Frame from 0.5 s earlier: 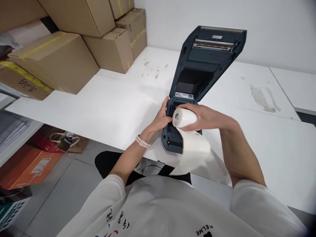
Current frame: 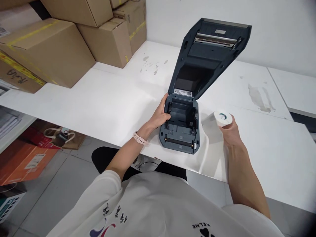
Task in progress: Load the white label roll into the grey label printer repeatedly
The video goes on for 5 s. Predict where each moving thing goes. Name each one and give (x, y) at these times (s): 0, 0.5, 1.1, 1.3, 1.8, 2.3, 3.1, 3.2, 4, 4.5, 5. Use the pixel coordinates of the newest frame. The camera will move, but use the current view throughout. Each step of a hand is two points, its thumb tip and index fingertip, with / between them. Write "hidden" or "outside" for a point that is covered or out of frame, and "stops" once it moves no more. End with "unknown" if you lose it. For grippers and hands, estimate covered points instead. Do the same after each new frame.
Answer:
grey label printer: (184, 100) (183, 99) (182, 98) (183, 99) (187, 120) (187, 119) (188, 123) (189, 124) (199, 123) (189, 99) (185, 94)
white label roll: (223, 121) (221, 110) (180, 114) stops
left hand: (172, 115)/(169, 92) (172, 116)/(168, 92) (172, 116)/(167, 92) (172, 116)/(168, 92) (153, 91)/(153, 81) (189, 121)/(190, 98) (177, 154)/(172, 169) (171, 150)/(168, 166) (171, 124)/(167, 100) (166, 117)/(167, 103) (166, 116)/(167, 103)
right hand: (213, 121)/(222, 110) (199, 116)/(200, 105) (178, 113)/(177, 103) (243, 62)/(255, 46) (246, 108)/(202, 113) (197, 131)/(194, 114) (199, 133)/(184, 131) (192, 137)/(184, 132) (220, 138)/(233, 114) (223, 66)/(251, 35) (173, 121)/(171, 104)

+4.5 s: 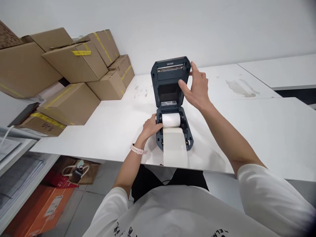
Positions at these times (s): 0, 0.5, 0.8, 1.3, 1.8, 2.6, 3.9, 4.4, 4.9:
grey label printer: (170, 107) (170, 105) (170, 107) (170, 108) (174, 104) (173, 102) (178, 121) stops
white label roll: (171, 120) (170, 120) (203, 104) (206, 113) (197, 104) (175, 116) hidden hidden hidden
left hand: (160, 126)/(159, 116) (160, 126)/(158, 115) (160, 126)/(159, 115) (160, 126)/(159, 115) (165, 122)/(162, 112) (165, 121)/(163, 111) (187, 127)/(180, 113) (182, 143)/(179, 155) (179, 146)/(183, 163)
right hand: (179, 82)/(189, 61) (165, 128)/(161, 115) (194, 117)/(190, 97) (198, 122)/(203, 106) (186, 115)/(185, 100) (174, 106)/(172, 103) (189, 125)/(180, 122) (188, 128)/(179, 127) (191, 131)/(186, 121)

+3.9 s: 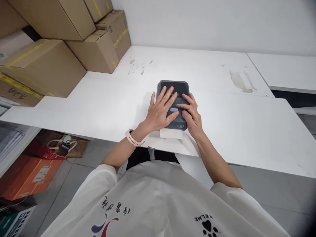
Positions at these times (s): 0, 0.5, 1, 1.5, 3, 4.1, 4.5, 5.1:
grey label printer: (173, 105) (171, 107) (172, 106) (173, 104) (172, 86) (172, 84) (171, 86) (171, 96)
white label roll: hidden hidden hidden hidden (211, 92) (170, 97) (171, 100) hidden
left hand: (181, 114)/(177, 97) (173, 128)/(168, 139) (169, 131)/(171, 147) (153, 122)/(153, 109) (158, 104)/(158, 95) (158, 104)/(159, 95) (158, 104)/(158, 95) (149, 88)/(150, 82)
right hand: (183, 111)/(175, 107) (183, 114)/(173, 112) (185, 117)/(181, 106) (192, 119)/(193, 103) (201, 102)/(209, 71) (168, 105)/(165, 92) (194, 47)/(192, 49) (192, 83)/(180, 87)

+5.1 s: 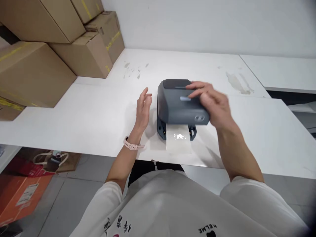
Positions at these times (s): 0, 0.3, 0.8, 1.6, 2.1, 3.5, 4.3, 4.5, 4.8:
grey label printer: (179, 107) (178, 112) (179, 115) (179, 113) (182, 108) (174, 90) (174, 92) (172, 91) (171, 91)
white label roll: hidden hidden hidden hidden hidden (211, 98) (193, 97) (189, 97) (174, 104)
left hand: (151, 97)/(151, 89) (170, 115)/(161, 95) (158, 129)/(159, 130) (167, 136)/(160, 121) (166, 124)/(160, 102) (161, 112)/(160, 103) stops
right hand: (206, 92)/(190, 96) (194, 118)/(183, 107) (197, 120)/(183, 117) (185, 131)/(182, 119) (210, 125)/(208, 103) (200, 113)/(199, 87) unknown

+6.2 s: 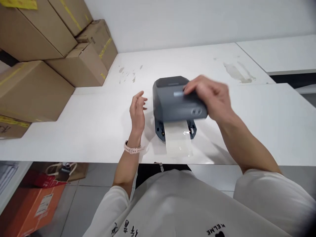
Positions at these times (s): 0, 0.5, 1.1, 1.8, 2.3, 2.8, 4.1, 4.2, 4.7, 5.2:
grey label printer: (176, 105) (175, 109) (177, 114) (176, 114) (171, 92) (170, 88) (170, 90) stops
white label roll: hidden hidden hidden hidden (170, 107) (169, 106) (200, 94) (180, 96) (170, 108) (171, 109)
left hand: (143, 98)/(147, 93) (178, 118)/(175, 97) (180, 146)/(179, 162) (161, 140)/(155, 122) (161, 112)/(155, 97) (158, 113)/(158, 106) stops
right hand: (197, 83)/(182, 92) (175, 124)/(165, 109) (186, 123)/(175, 120) (200, 128)/(195, 109) (192, 48)/(208, 5) (162, 105)/(161, 93) (191, 106)/(186, 88) (182, 110)/(177, 90) (167, 114)/(162, 102) (209, 7)/(186, 13)

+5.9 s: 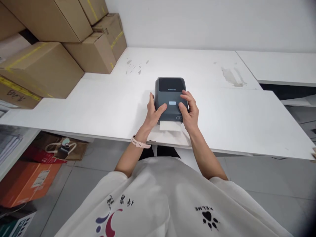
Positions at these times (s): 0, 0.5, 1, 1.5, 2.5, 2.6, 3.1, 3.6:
grey label printer: (171, 100) (171, 101) (171, 100) (173, 91) (169, 81) stops
white label roll: (169, 98) (169, 98) (169, 98) (169, 98) (167, 95) (180, 90) (201, 93) (189, 79)
left hand: (165, 104)/(153, 91) (169, 125)/(167, 133) (155, 114)/(153, 107) (154, 94)/(153, 84) (157, 100)/(157, 91) stops
right hand: (180, 104)/(179, 97) (182, 105)/(176, 100) (179, 113)/(177, 104) (193, 97)/(199, 78) (166, 102)/(160, 89) (177, 97)/(172, 79) (196, 98)/(200, 85) (179, 93)/(179, 80)

